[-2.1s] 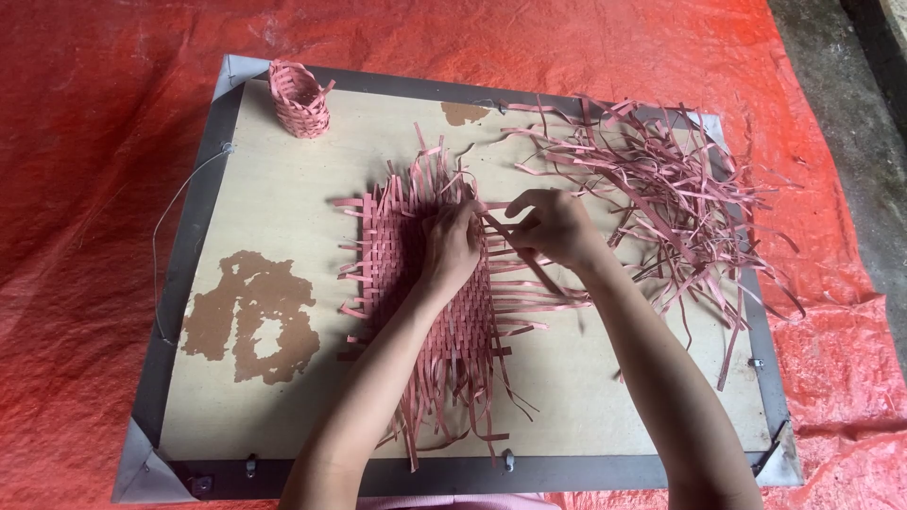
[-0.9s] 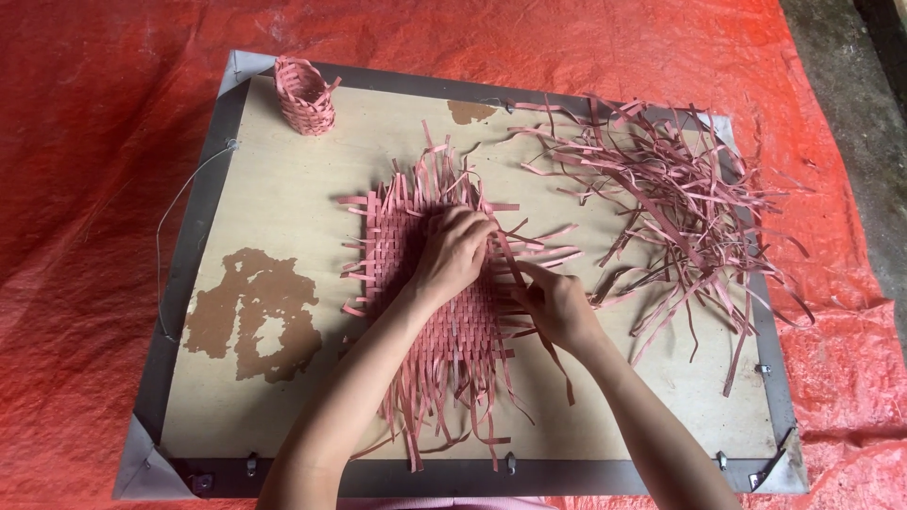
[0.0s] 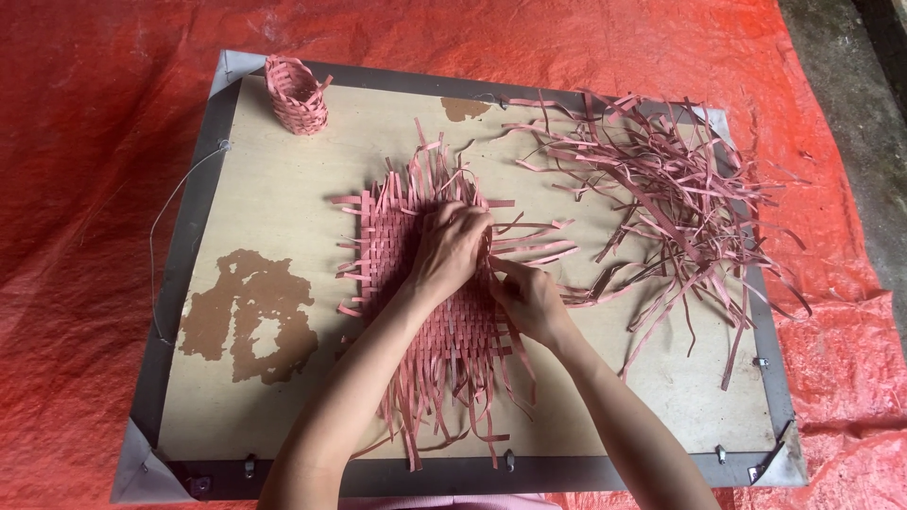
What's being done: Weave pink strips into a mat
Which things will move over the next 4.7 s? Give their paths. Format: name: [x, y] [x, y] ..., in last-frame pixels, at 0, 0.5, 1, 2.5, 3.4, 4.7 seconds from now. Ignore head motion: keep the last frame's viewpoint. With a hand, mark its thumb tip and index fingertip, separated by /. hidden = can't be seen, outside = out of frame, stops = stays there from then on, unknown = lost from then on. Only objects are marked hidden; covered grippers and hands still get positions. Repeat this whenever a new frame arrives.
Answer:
woven pink mat: [425, 290] [422, 289] [421, 287] [417, 293] [424, 307] [444, 295]
long pink strip: [502, 305] [533, 289] [523, 202] [495, 309] [499, 331] [500, 310]
left hand: [473, 233]/[489, 226] [466, 237]/[481, 233] [482, 246]/[493, 241] [458, 241]/[482, 224] [477, 308]/[467, 266] [480, 310]/[471, 269]
right hand: [495, 288]/[489, 262] [521, 286]/[501, 263] [549, 201]/[551, 214] [484, 302]/[484, 264] [501, 324]/[492, 295] [432, 220]/[438, 221]

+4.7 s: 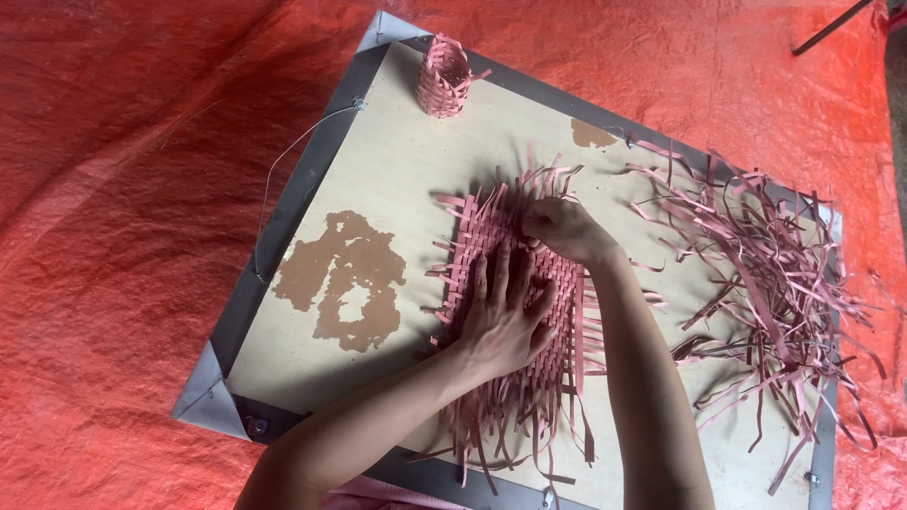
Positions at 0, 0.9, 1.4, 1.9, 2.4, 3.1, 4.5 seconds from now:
right hand: [524, 227]/[527, 230] [524, 221]/[533, 223] [525, 227]/[533, 226] [536, 219]/[538, 211] [534, 235]/[534, 230] [526, 224]/[529, 216] [524, 232]/[533, 219]

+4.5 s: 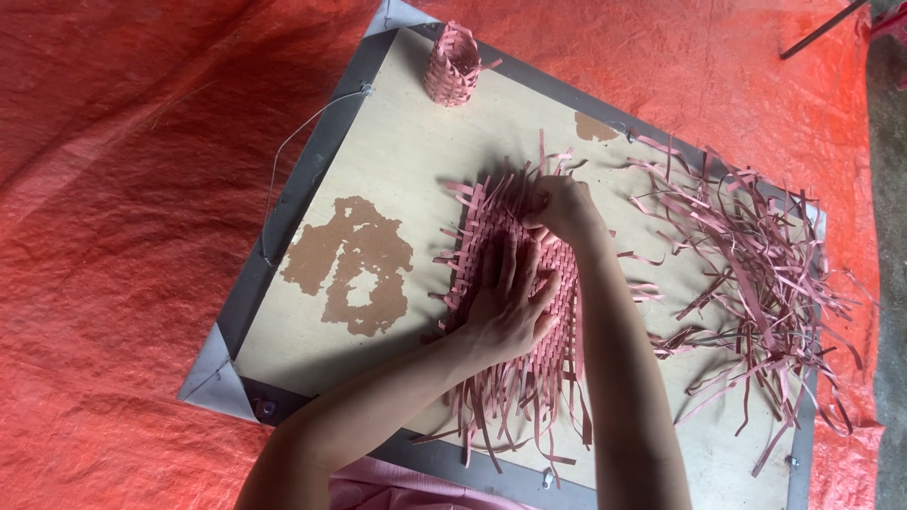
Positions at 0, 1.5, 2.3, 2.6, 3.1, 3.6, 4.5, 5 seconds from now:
right hand: [526, 221]/[535, 209] [508, 219]/[509, 217] [514, 217]/[519, 213] [513, 220]/[513, 210] [517, 210]/[514, 207] [499, 212]/[509, 203] [510, 220]/[512, 207] [506, 220]/[513, 217]

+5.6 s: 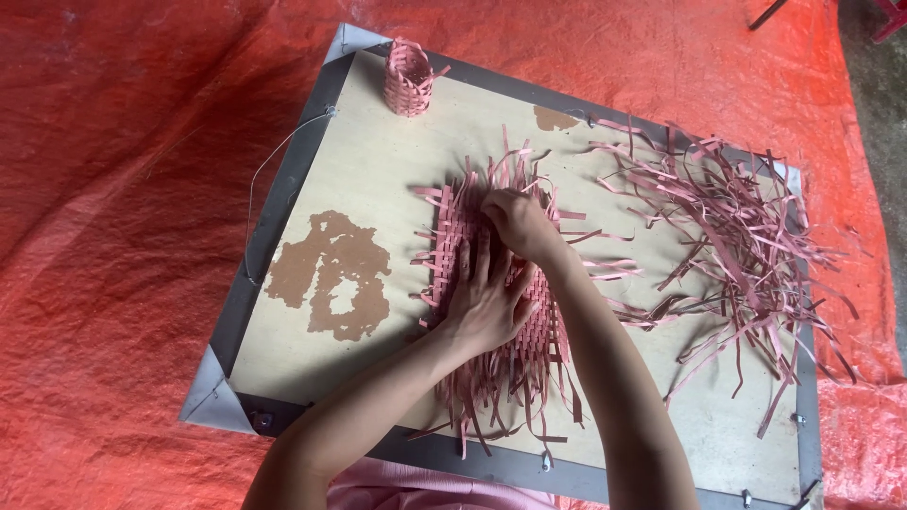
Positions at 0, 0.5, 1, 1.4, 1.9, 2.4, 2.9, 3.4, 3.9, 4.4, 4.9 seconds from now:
left hand: [532, 304]/[533, 265] [526, 309]/[521, 287] [546, 308]/[539, 268] [541, 312]/[544, 270] [565, 309]/[564, 275] [560, 307]/[566, 275] [563, 306]/[566, 274] [565, 307]/[563, 276] [556, 306]/[569, 267] stops
right hand: [486, 212]/[480, 213] [446, 215]/[444, 210] [563, 218]/[553, 197] [595, 261]/[591, 252] [596, 270]/[594, 259] [606, 265]/[595, 257] [597, 264]/[589, 254] [595, 263]/[589, 255] [574, 248]/[567, 246] [585, 246]/[577, 254] [576, 260]/[578, 259]

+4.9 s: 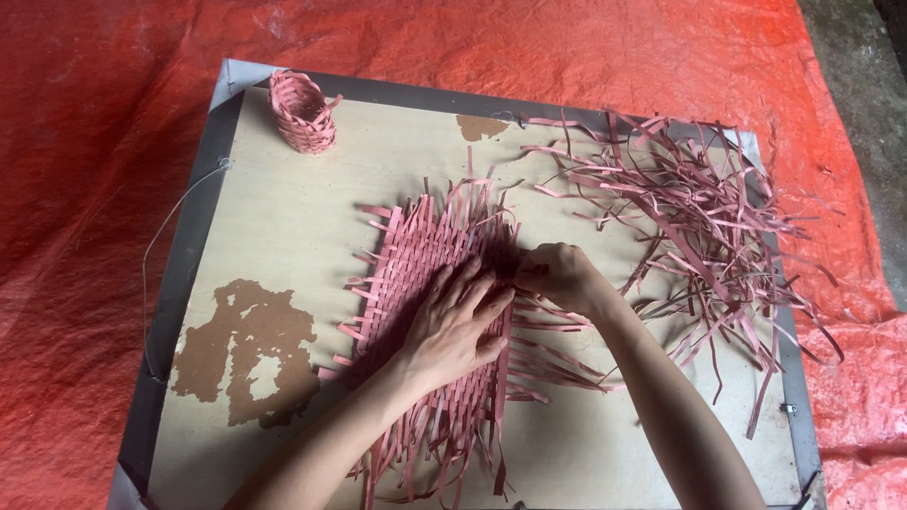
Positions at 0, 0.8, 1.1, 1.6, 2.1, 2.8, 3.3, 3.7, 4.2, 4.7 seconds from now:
left hand: [505, 339]/[512, 290] [504, 345]/[516, 295] [506, 343]/[516, 294] [506, 346]/[516, 297] [506, 346]/[515, 297] [506, 350]/[492, 287] stops
right hand: [518, 283]/[522, 281] [514, 276]/[518, 281] [517, 276]/[518, 282] [517, 287]/[516, 287] [513, 286]/[517, 285] [516, 289]/[518, 288] [515, 291]/[516, 291] [513, 285]/[506, 281] [511, 282]/[510, 272] [512, 274]/[505, 260]

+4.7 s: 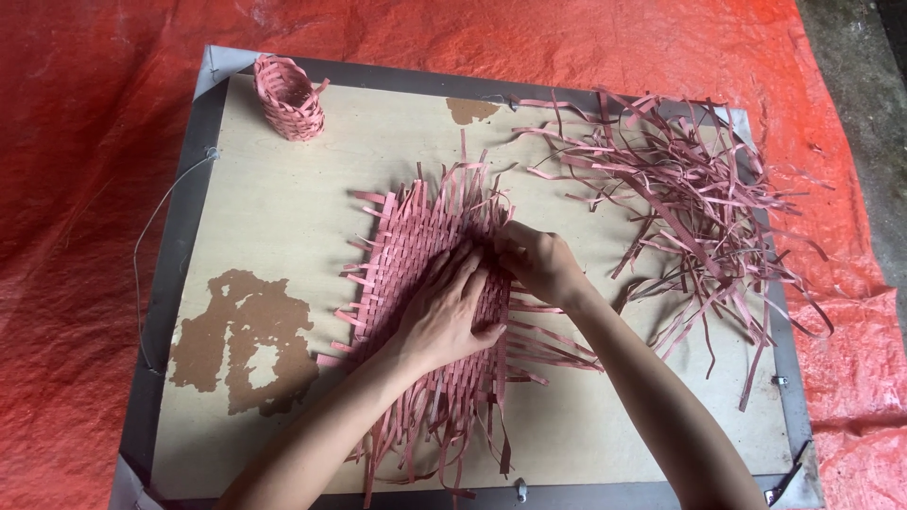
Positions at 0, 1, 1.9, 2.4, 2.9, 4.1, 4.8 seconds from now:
right hand: [503, 259]/[495, 245] [509, 262]/[494, 267] [507, 271]/[512, 268] [510, 271]/[507, 255] [512, 262]/[504, 259] [510, 266]/[504, 260] [520, 256]/[514, 252]

